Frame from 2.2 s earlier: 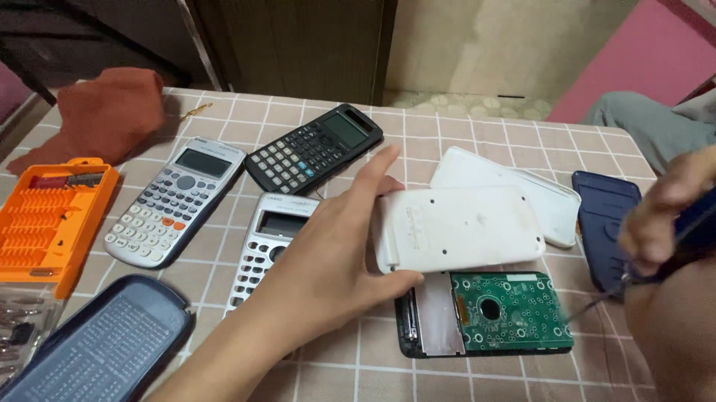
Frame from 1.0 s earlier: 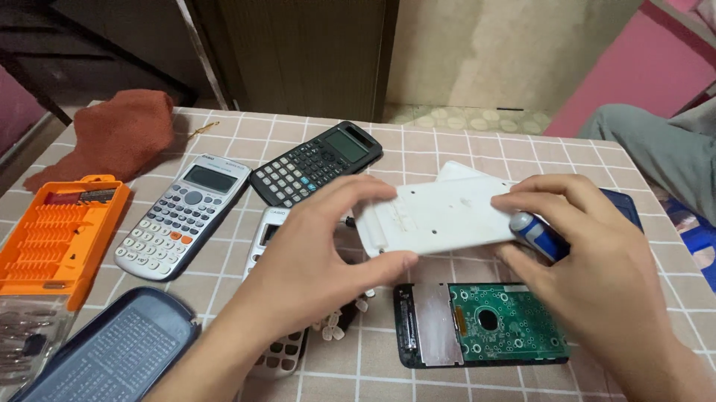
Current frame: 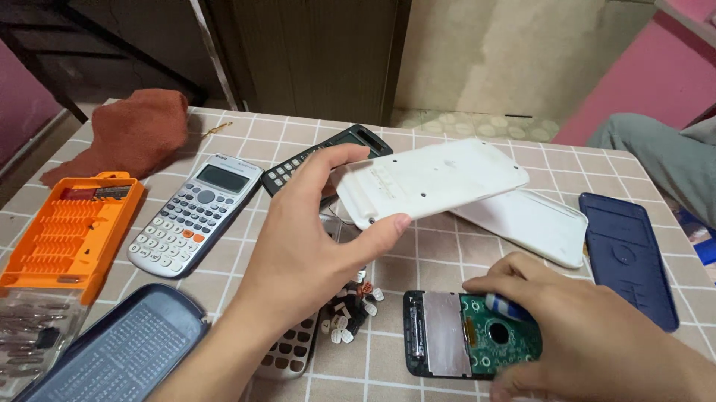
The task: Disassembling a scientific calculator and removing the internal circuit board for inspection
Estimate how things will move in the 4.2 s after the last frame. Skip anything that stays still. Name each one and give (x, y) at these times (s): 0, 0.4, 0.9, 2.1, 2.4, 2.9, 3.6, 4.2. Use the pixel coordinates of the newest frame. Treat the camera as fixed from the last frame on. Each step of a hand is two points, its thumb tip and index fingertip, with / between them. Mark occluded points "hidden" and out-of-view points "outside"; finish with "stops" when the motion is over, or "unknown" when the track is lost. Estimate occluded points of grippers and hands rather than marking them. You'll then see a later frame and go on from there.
white calculator back cover: (431, 182) (433, 186) (437, 196) (456, 221) (447, 231) (479, 274) (487, 296) (503, 320)
blue-handled screwdriver: (509, 308) (509, 342) (475, 390) (610, 268) (629, 279) (602, 275) (586, 273) (599, 294)
black calculator front shell: (487, 335) (468, 377) (397, 398) (386, 394) stops
green circuit board with attached display: (496, 335) (486, 379) hidden hidden hidden hidden hidden hidden
left hand: (397, 222)/(367, 158) (400, 227)/(373, 164) (408, 236)/(378, 168) (423, 239)/(392, 180) (391, 199)/(395, 208) (412, 232)/(407, 267) (417, 258)/(432, 239) (397, 283)/(390, 291)
right hand: (490, 400)/(464, 289) outside/(448, 321) outside/(419, 378) (517, 252)/(501, 220) (497, 256)/(487, 245) (525, 288)/(542, 301) (539, 308)/(527, 296) (559, 312)/(538, 312)

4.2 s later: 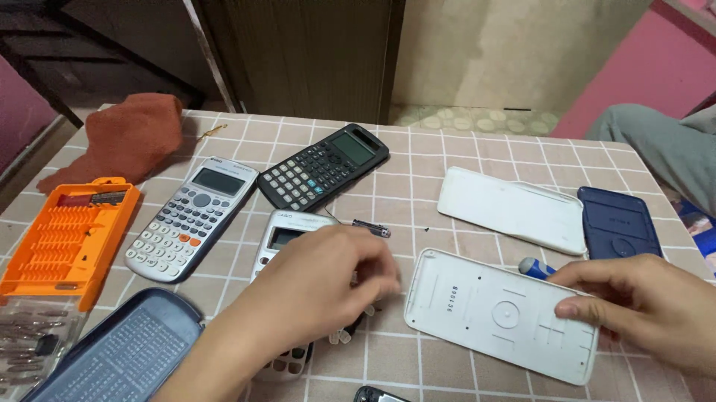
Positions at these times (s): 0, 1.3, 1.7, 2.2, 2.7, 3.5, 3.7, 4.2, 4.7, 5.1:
white calculator back cover: (501, 316) (490, 234) (475, 234) (481, 213) (376, 165) (385, 177) (386, 181) (368, 170) (353, 161) (358, 166)
tiny black screw: hidden (545, 345) (545, 345) (545, 345) (545, 345) (545, 345) (545, 345) (545, 351) (522, 274) (502, 277)
left hand: (393, 283)/(386, 291) (438, 294)/(427, 294) (438, 282)/(423, 282) (423, 222)/(432, 209) (331, 179)/(326, 162) (337, 181)/(332, 165) (336, 180)/(330, 163) (319, 171)/(312, 161) (303, 162)/(296, 152) (306, 165)/(302, 154)
right hand: (557, 307)/(536, 307) (546, 250)/(521, 252) (530, 254)/(510, 253) (535, 244)/(512, 238) (545, 240)/(517, 233) (520, 274)/(506, 248) (546, 325)/(526, 290) (557, 348)/(525, 334) (534, 286)/(521, 284) (522, 284)/(499, 265)

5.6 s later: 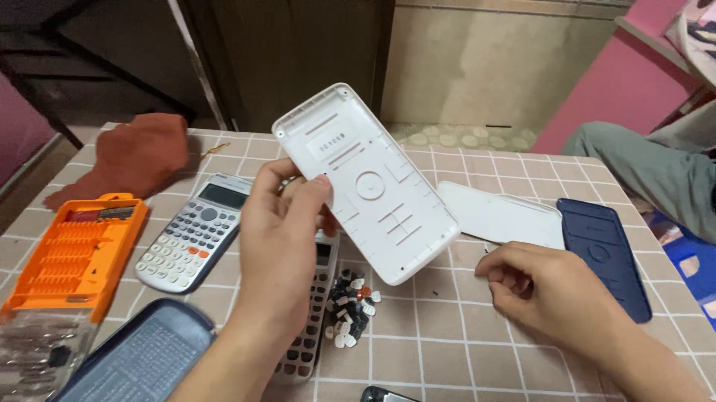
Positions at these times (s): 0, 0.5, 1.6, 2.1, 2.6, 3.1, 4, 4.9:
white calculator back cover: (367, 184) (359, 184) (374, 195) stops
tiny black screw: (435, 293) (435, 293) hidden (438, 284) (439, 283) (456, 274) stops
right hand: (498, 287)/(480, 280) (468, 261)/(455, 254) (425, 303)/(412, 287) (441, 289)/(428, 279) (435, 288)/(428, 272) (469, 263)/(464, 251) (480, 267)/(462, 255) (448, 265)/(444, 261)

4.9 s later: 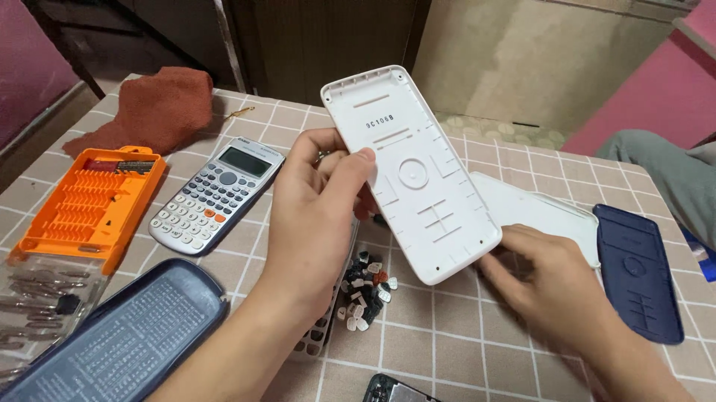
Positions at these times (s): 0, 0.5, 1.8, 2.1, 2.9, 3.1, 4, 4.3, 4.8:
white calculator back cover: (412, 174) (413, 175) (506, 233) (615, 179) (631, 227) (628, 232) stops
black calculator front shell: (399, 391) (399, 391) (399, 391) (399, 391) (399, 391) (399, 391) (399, 391) (397, 400) (470, 329)
green circuit board with attached display: hidden hidden hidden hidden outside outside outside (462, 377) (483, 330)
left hand: (367, 155)/(362, 149) (369, 156)/(362, 149) (465, 247)/(463, 219) (465, 259)/(471, 239) (484, 319)/(491, 303) (482, 384)/(496, 369) (432, 195)/(449, 237) (456, 215)/(457, 259) (452, 236)/(452, 234)
right hand: (474, 258)/(470, 254) (458, 271)/(446, 250) (531, 258)/(524, 238) (637, 197)/(633, 176) (657, 218)/(665, 206) (648, 220)/(655, 216) (434, 393)/(396, 365) outside/(364, 377) (446, 377)/(441, 255)

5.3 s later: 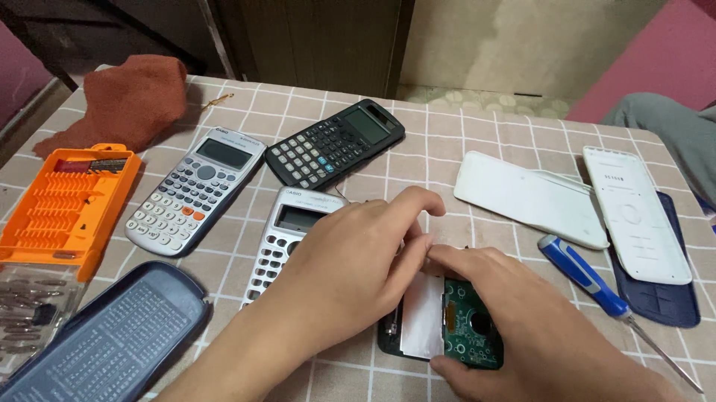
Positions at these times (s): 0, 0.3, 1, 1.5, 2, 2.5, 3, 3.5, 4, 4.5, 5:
green circuit board with attached display: (474, 323) (478, 319) (485, 310) (484, 299) (489, 291) (491, 293) (482, 282) (497, 288) (496, 294) (489, 297) (489, 298)
left hand: (426, 238)/(435, 218) (422, 253)/(439, 218) (429, 263)/(444, 215) (427, 245)/(435, 212) (432, 248)/(439, 228) (454, 285)/(458, 224) (446, 275)/(448, 224) (448, 291)/(456, 221) (448, 282)/(453, 223) (453, 283)/(458, 234) (448, 281)/(464, 228)
right hand: (439, 364)/(424, 254) (445, 365)/(434, 245) (444, 357)/(446, 240) (450, 340)/(433, 250) (450, 331)/(450, 245) (454, 341)/(466, 249) (463, 326)/(470, 238) (490, 282)/(493, 258) (489, 282)/(491, 260) stops

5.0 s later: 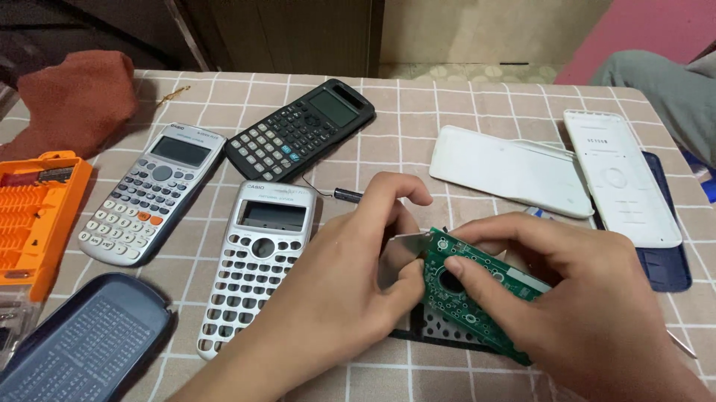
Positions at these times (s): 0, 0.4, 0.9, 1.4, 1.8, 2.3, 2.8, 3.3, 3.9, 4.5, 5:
green circuit board with attached display: (454, 284) (453, 282) (451, 283) (453, 282) (462, 277) (485, 280) (468, 275) (489, 286) (493, 281) stops
left hand: (413, 269)/(426, 210) (409, 266)/(429, 207) (405, 269)/(427, 208) (409, 269)/(427, 215) (415, 263)/(426, 200) (443, 261)/(441, 255) (443, 265)/(437, 292) (470, 279)/(450, 267) (487, 258)/(455, 278) (488, 268)/(453, 272) (463, 255)/(453, 289)
right hand: (455, 264)/(456, 243) (455, 262)/(455, 244) (453, 262)/(453, 242) (454, 259)/(452, 239) (465, 256)/(465, 235) (469, 275)/(493, 271) (556, 314)/(502, 292) (564, 320)/(507, 304) (558, 321)/(512, 297) (552, 322)/(515, 302) (557, 326)/(515, 302)

